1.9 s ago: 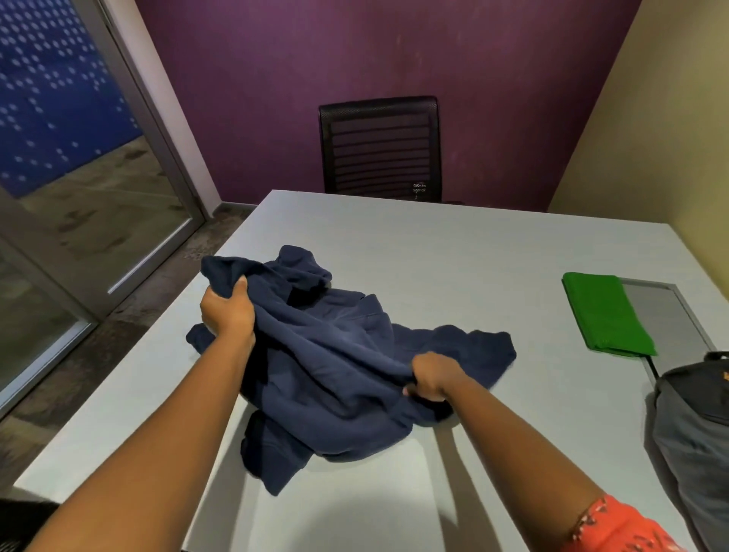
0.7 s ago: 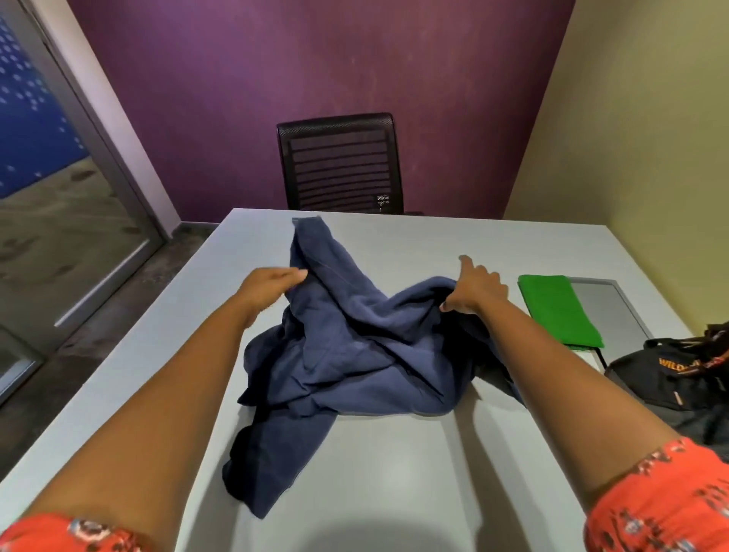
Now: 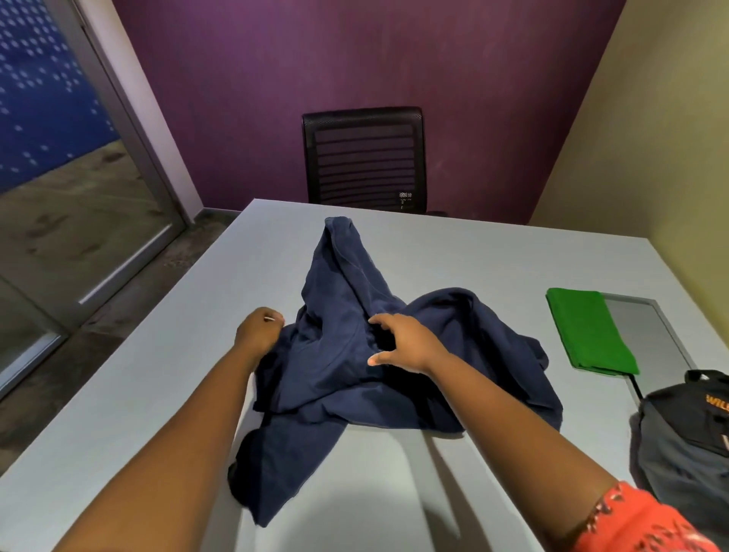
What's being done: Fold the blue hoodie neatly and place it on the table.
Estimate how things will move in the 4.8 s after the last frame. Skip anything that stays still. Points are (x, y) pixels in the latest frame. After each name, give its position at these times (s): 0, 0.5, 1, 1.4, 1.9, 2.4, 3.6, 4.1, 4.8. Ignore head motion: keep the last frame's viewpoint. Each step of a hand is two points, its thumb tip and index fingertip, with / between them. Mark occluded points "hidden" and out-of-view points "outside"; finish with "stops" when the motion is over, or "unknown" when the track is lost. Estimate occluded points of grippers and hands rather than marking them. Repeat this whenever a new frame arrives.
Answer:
navy blue hoodie: (359, 364) (358, 357) (366, 347) (399, 344) (405, 351) (392, 328) (346, 338) (340, 330) (345, 332)
left hand: (283, 327)/(284, 323) (301, 364)/(290, 360) (403, 398)/(403, 392) (352, 344)/(313, 320) (369, 316)/(366, 350) (298, 226)/(295, 226) (215, 318)/(203, 316) (306, 356)/(293, 339) (260, 362)/(257, 342)
right hand: (366, 367)/(367, 318) (362, 370)/(369, 341) (379, 326)/(397, 286) (439, 277)/(433, 279) (438, 266)/(425, 269) (462, 241)/(458, 254) (481, 267)/(485, 254) (432, 338)/(435, 335) (447, 335)/(449, 334)

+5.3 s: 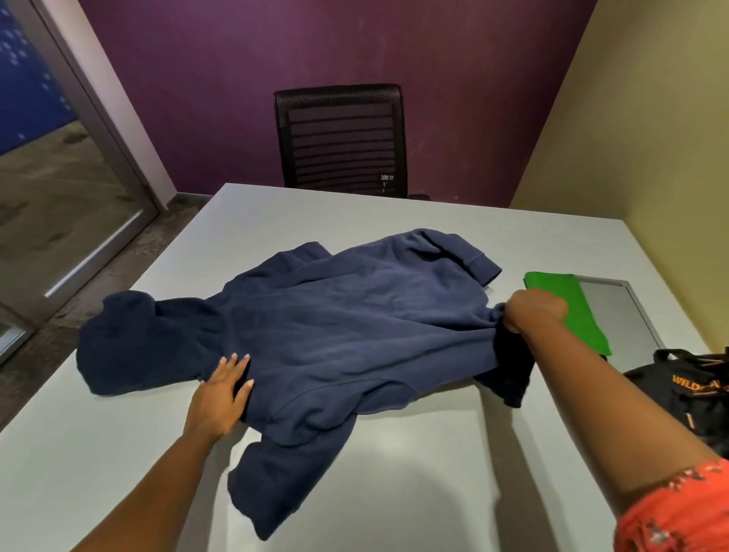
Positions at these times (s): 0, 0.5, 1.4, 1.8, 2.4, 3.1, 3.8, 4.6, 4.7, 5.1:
navy blue hoodie: (336, 336) (337, 342) (318, 342) (301, 328) (310, 339) (344, 335) (347, 359) (339, 356) (340, 353) (327, 339)
left hand: (248, 377)/(243, 353) (236, 361)/(224, 370) (320, 315)/(306, 293) (361, 349)/(340, 325) (387, 343)/(375, 320) (385, 368)/(376, 336) (338, 425)/(325, 402) (220, 428)/(215, 436) (200, 424)/(193, 425) (202, 358)/(206, 357)
right hand: (516, 315)/(524, 304) (481, 398)/(503, 335) (382, 349)/(373, 318) (371, 356)/(370, 367) (423, 321)/(432, 308) (458, 335)/(467, 302) (452, 450)/(463, 377) (408, 452)/(396, 447) (421, 448)/(406, 439) (455, 352)/(448, 351)

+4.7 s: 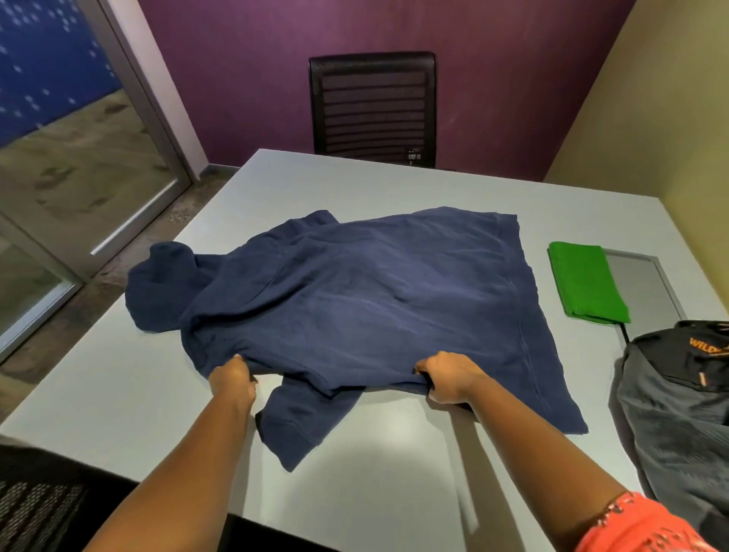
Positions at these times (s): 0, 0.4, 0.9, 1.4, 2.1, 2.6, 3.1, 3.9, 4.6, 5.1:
navy blue hoodie: (364, 302) (354, 285) (360, 289) (372, 288) (370, 301) (360, 314) (360, 326) (356, 332) (350, 328) (350, 318)
left hand: (237, 355)/(230, 357) (242, 294)/(244, 295) (320, 368)/(306, 355) (301, 200)/(303, 211) (295, 378)/(267, 340) (208, 369)/(210, 360) (258, 361)/(240, 357) (248, 357)/(239, 364) (244, 347)/(228, 345) (204, 316)/(196, 307)
right hand: (435, 389)/(422, 382) (473, 305)/(466, 304) (422, 373)/(420, 321) (455, 386)/(450, 361) (492, 384)/(476, 385) (500, 419)/(479, 398) (528, 357)/(542, 353) (512, 413)/(531, 399) (526, 493)/(514, 416) (540, 405)/(556, 401)

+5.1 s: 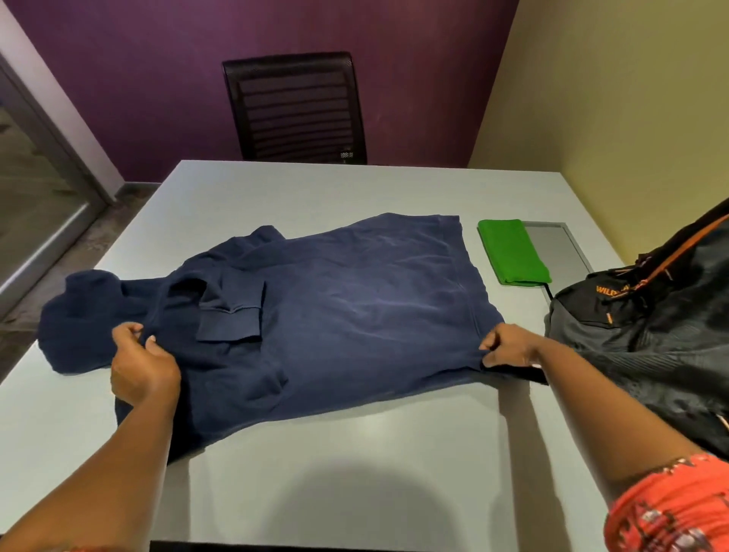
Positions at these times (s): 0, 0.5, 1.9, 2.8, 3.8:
navy blue hoodie: (302, 319) (301, 295) (310, 293) (314, 314) (320, 317)
left hand: (142, 343)/(131, 335) (118, 247)/(102, 242) (244, 370)/(283, 307) (181, 397)/(202, 347) (199, 401)/(189, 377)
right hand: (488, 367)/(500, 360) (471, 275)/(472, 281) (467, 317)/(496, 322) (513, 331)/(527, 324) (421, 345)/(411, 318)

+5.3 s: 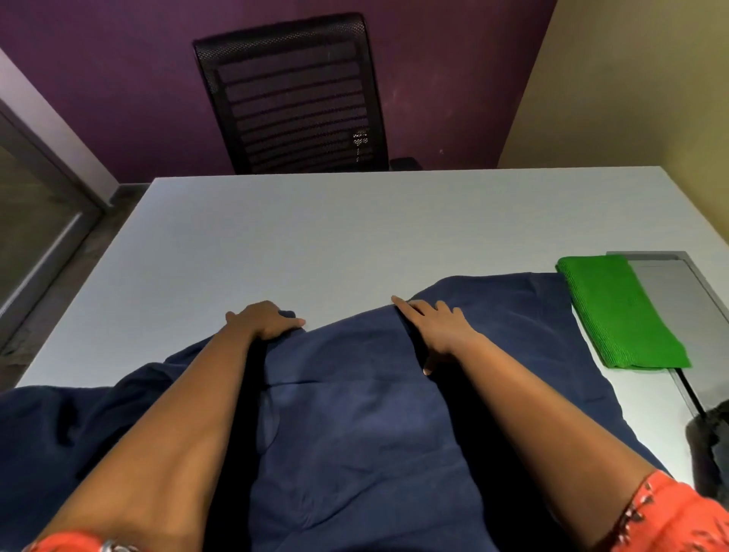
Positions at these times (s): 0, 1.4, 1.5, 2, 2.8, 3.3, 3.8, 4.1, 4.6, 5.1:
navy blue hoodie: (342, 421) (338, 453) (338, 455) (329, 468) (352, 433) (360, 415) (345, 408) (359, 429) (369, 478) (376, 513)
left hand: (306, 321)/(285, 324) (276, 370)/(248, 345) (288, 370)/(259, 332) (253, 281)/(271, 275) (335, 372)/(319, 325) (279, 354)/(291, 314) (410, 468)/(396, 412) (389, 542)/(365, 421) outside/(377, 479) outside/(342, 516)
right hand: (428, 369)/(397, 295) (438, 422)/(452, 417) (434, 406)/(440, 398) (376, 361)/(378, 360) (451, 371)/(466, 318) (453, 391)/(471, 323) (452, 409)/(474, 346) unknown

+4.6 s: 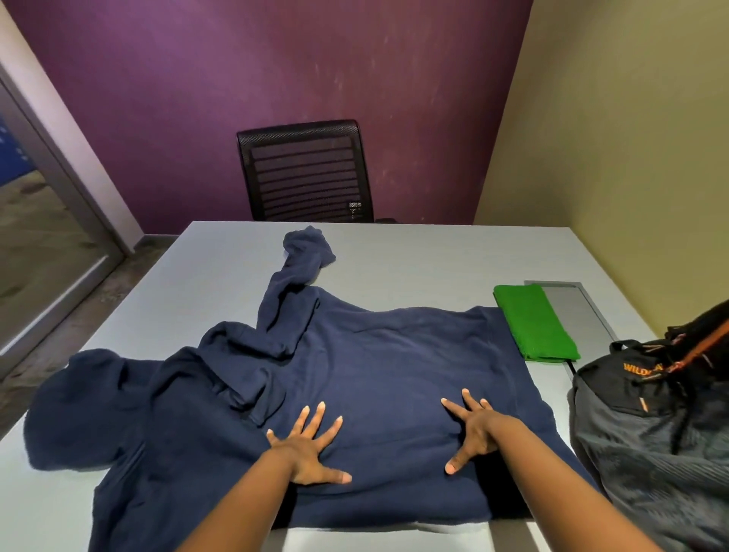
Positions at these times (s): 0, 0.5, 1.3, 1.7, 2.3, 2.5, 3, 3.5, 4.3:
navy blue hoodie: (336, 410) (339, 433) (336, 421) (330, 418) (314, 413) (318, 417) (305, 419) (306, 421) (284, 421)
left hand: (354, 487)/(343, 419) (318, 482)/(315, 439) (214, 393)/(219, 393) (222, 458)/(187, 437) (120, 485)/(103, 512) (125, 503)/(113, 516) (169, 466)/(127, 450) (175, 469)/(150, 465) (172, 470)/(126, 457)

